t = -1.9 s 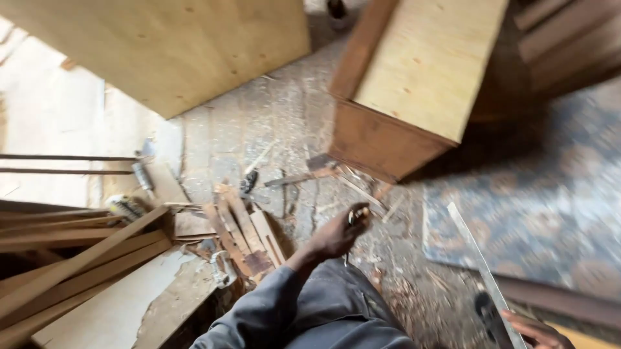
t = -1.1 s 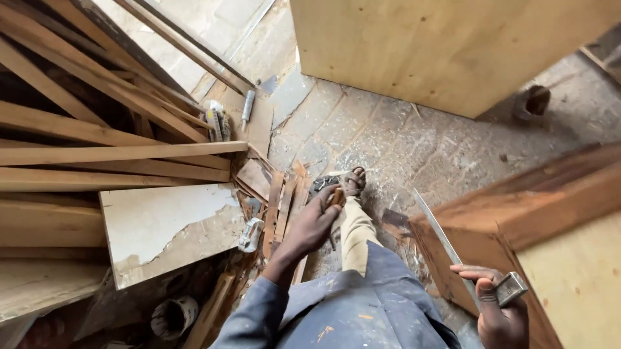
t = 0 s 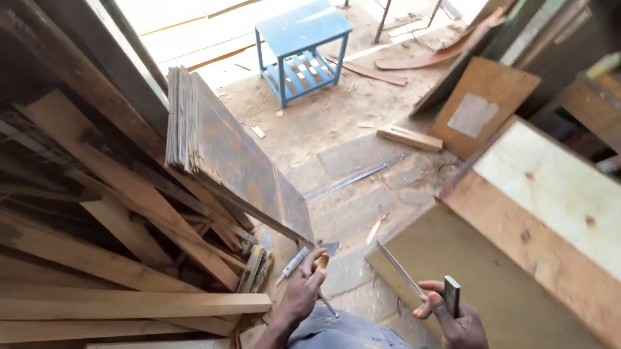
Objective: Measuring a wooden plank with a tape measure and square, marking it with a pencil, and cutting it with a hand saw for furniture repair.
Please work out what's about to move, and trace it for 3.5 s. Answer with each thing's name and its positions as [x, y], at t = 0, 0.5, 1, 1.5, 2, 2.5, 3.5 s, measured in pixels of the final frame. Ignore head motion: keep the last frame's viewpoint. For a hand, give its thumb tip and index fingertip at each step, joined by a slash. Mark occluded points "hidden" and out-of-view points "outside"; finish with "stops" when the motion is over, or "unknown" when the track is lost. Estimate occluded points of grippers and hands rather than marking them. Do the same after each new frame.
hand saw with wooden handle: [323, 260] [342, 138] [372, 47] outside outside outside outside
dark pencil: [322, 297] [340, 155] [375, 57] [382, 4] outside outside outside
metal try square: [417, 288] [428, 195] [478, 96] [424, 83] [449, 44] [468, 15] outside
left hand: [324, 271]/[328, 251] [345, 122]/[347, 114] [381, 23]/[378, 24] outside outside outside outside
right hand: [435, 294]/[424, 287] [447, 148]/[437, 147] [490, 35]/[483, 43] [444, 15]/[437, 25] unknown

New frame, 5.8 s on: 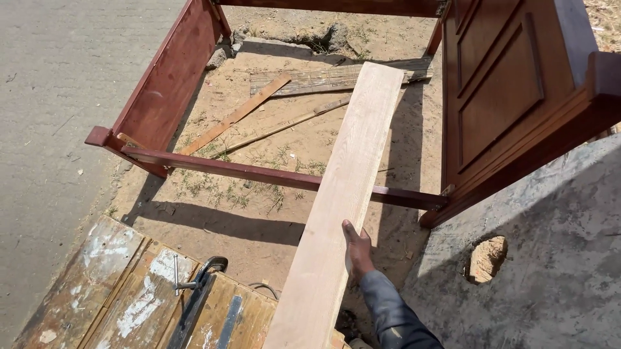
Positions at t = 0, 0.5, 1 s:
long pale wooden plank: [310, 291] outside outside
right hand: [344, 220]/[348, 218] [345, 244]/[362, 252] [353, 200]/[366, 195]

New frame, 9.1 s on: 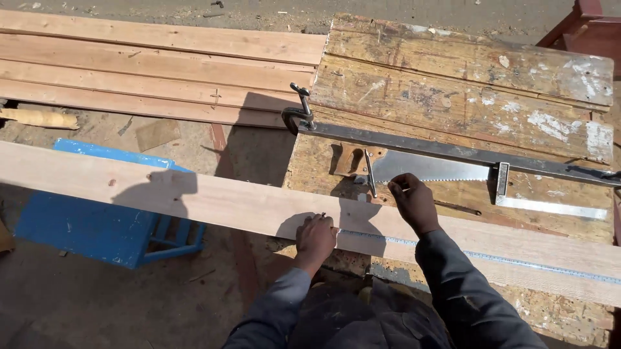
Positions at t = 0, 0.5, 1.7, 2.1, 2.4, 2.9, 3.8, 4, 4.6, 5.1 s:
dark pencil: [371, 174] [409, 175] [486, 253] [534, 273] [536, 269] [535, 271] [532, 270] [531, 269] [365, 240] [319, 230]
yellow tape measure: [324, 227] [327, 230] [328, 228] [329, 229] [331, 229] [331, 227] [274, 214] [273, 218] [266, 215] [265, 219]
left hand: [335, 227]/[330, 230] [338, 230]/[330, 232] [337, 231]/[329, 230] [337, 225]/[331, 229] [339, 227]/[332, 229] [339, 225]/[333, 228] [284, 214]/[276, 217] [282, 216]/[274, 219] [273, 216]/[265, 218] [274, 216]/[268, 213]
right hand: [389, 184]/[393, 183] [409, 190]/[408, 192] [484, 247]/[482, 245] [529, 260]/[524, 257] [527, 250]/[524, 254] [525, 253]/[517, 248] [519, 252]/[513, 249] [517, 251]/[511, 248] [346, 231]/[342, 231] [302, 223]/[299, 222]

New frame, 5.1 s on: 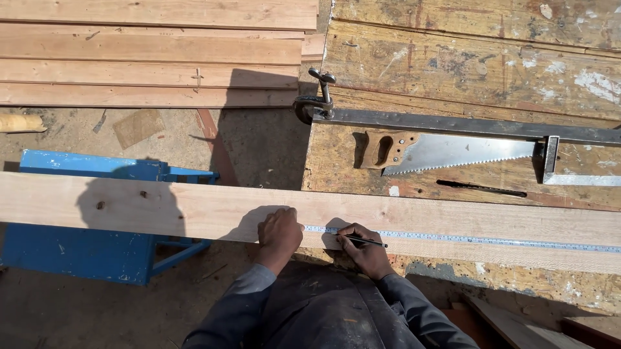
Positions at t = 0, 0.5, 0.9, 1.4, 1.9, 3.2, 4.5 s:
dark pencil: [361, 239] [356, 241] [356, 240] [355, 239] [355, 238] [356, 238] [422, 268]
yellow tape measure: [292, 228] [293, 228] [292, 227] [292, 227] [291, 227] [293, 229] [361, 258]
left hand: [301, 224]/[294, 220] [301, 223]/[294, 222] [300, 223]/[293, 222] [299, 224]/[293, 223] [296, 222]/[292, 222] [296, 227]/[294, 220] [375, 260]/[371, 256]
right hand: [342, 234]/[338, 233] [340, 236]/[338, 235] [338, 235]/[334, 235] [338, 236]/[334, 236] [338, 235]/[334, 235] [336, 238]/[336, 241] [409, 266]/[417, 271]

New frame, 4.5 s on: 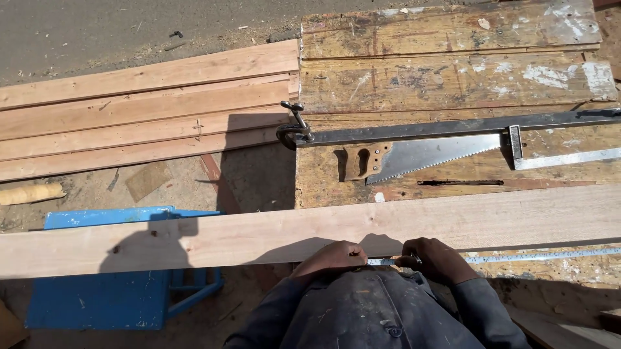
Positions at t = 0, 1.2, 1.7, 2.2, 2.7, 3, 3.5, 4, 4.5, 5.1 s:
dark pencil: [411, 260] [507, 262] [480, 254] [583, 257] [444, 263] [419, 267] [420, 266] [418, 262] [469, 259] [540, 337]
metal try square: [553, 160] [553, 160] [553, 160] [553, 160] [553, 160] [553, 160] [553, 160] [553, 160] [553, 160] [535, 166]
yellow tape measure: [357, 261] [384, 262] [382, 260] [382, 262] [375, 262] [379, 264] [378, 264] [383, 263] [391, 193] [390, 198]
left hand: [369, 260]/[367, 259] [398, 253]/[394, 261] [397, 250]/[394, 257] [397, 254]/[393, 258] [388, 252]/[383, 259] [389, 257]/[387, 261] [389, 258]/[386, 253] [398, 257]/[394, 252] [401, 201]/[395, 187] [507, 146]/[531, 150]
right hand: [399, 259]/[408, 264] [480, 247]/[481, 255] [455, 248]/[469, 249] [541, 251]/[552, 249] [422, 254]/[439, 259] [404, 259]/[415, 264] [406, 262]/[416, 271] [405, 260]/[414, 267] [456, 242]/[450, 246] [527, 320]/[518, 319]

